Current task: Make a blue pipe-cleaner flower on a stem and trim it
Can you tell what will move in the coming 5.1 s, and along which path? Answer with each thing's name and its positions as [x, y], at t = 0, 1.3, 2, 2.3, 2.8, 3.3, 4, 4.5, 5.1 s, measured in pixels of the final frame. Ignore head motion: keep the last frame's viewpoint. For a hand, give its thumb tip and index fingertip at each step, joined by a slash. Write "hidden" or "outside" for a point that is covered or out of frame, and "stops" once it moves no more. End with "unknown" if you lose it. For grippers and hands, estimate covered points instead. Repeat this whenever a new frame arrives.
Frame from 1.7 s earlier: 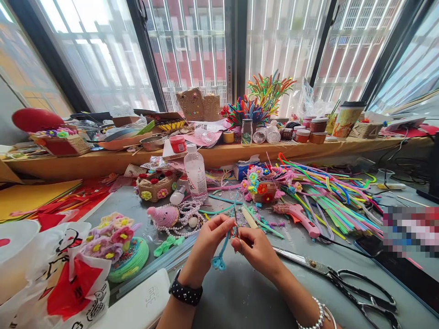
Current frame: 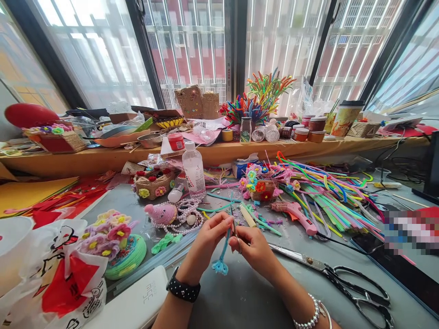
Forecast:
blue pipe-cleaner flower with stem: [223, 253] [226, 206] [222, 199] [223, 200] [246, 201] [225, 197] [235, 198] stops
small metal scissors: [234, 226] [243, 213] [247, 217] [244, 218] [245, 218] [246, 216] [235, 231] [235, 229] [236, 224]
left hand: [233, 219]/[230, 230] [225, 216]/[223, 218] [219, 218]/[229, 208] [219, 221]/[229, 209] [232, 216]/[230, 206] [230, 215]/[230, 214] [232, 219]/[219, 214] [234, 221]/[223, 217] [232, 217]/[230, 222]
right hand: [227, 238]/[236, 252] [238, 220]/[238, 241] [234, 225]/[232, 233] [229, 232]/[229, 236] [232, 229]/[234, 234] [232, 226]/[232, 236] [232, 239]/[233, 254] [232, 240]/[232, 255] [228, 234]/[244, 248]

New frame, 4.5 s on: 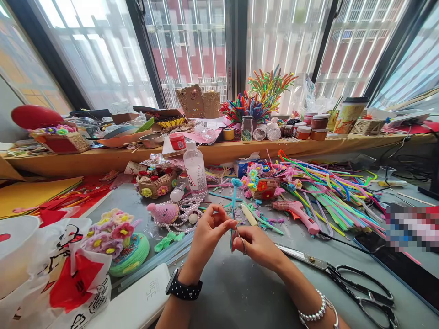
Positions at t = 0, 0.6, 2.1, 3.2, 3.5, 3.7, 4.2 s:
small metal scissors: [236, 228] [237, 223] [239, 223] [242, 225] stops
left hand: [236, 220]/[225, 216] [233, 216]/[231, 221] [237, 219]/[235, 226] [240, 223]/[236, 229] [238, 221]/[235, 227] [238, 220]/[236, 227] [241, 225]/[238, 231]
right hand: [233, 239]/[234, 254] [229, 233]/[245, 247] [238, 233]/[237, 248] [238, 234]/[242, 247] [233, 231]/[244, 249] [243, 233]/[239, 249] [241, 236]/[244, 248]

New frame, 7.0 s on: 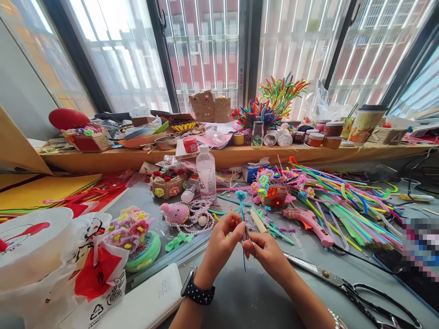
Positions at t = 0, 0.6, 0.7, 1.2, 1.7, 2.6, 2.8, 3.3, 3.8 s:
left hand: [245, 224]/[241, 231] [245, 222]/[240, 233] [244, 222]/[239, 232] [244, 224]/[240, 235] [246, 226]/[241, 238] [244, 227]/[239, 240] [242, 226]/[237, 238] unknown

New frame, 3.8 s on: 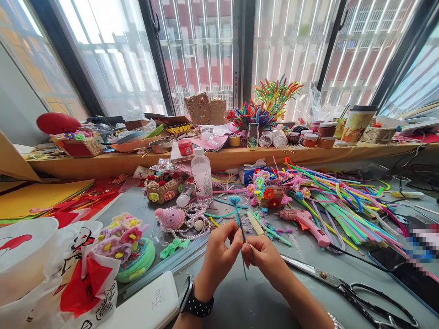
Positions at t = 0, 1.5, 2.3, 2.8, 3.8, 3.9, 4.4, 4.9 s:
blue pipe-cleaner flower with stem: [238, 218] [240, 217] [228, 219] [225, 218] [238, 219] [247, 228] [258, 222] [242, 205]
small metal scissors: [244, 236] [244, 232] [246, 232] [245, 234] [268, 219] [268, 218] [278, 217] [244, 237]
left hand: [239, 230]/[234, 244] [241, 230]/[238, 245] [227, 216]/[231, 215] [223, 215]/[226, 216] [245, 227]/[251, 234] [254, 237]/[257, 250] [254, 243]/[252, 247] [242, 225]/[241, 235]
right hand: [242, 245]/[247, 267] [242, 243]/[248, 266] [232, 245]/[238, 253] [232, 245]/[238, 255] [255, 223]/[247, 229] [253, 225]/[248, 228] [265, 218]/[260, 225] [248, 254]/[238, 267]

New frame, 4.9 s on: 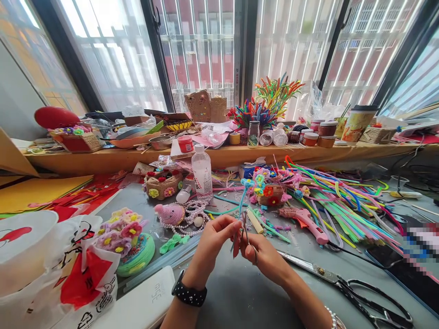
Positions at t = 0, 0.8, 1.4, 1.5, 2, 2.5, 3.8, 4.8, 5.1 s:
right hand: [248, 248]/[238, 262] [236, 245]/[241, 259] [239, 245]/[240, 261] [241, 247]/[238, 260] [236, 241]/[243, 257] [238, 242]/[240, 262] [234, 239]/[244, 259] [237, 244]/[242, 265] [238, 242]/[245, 262]

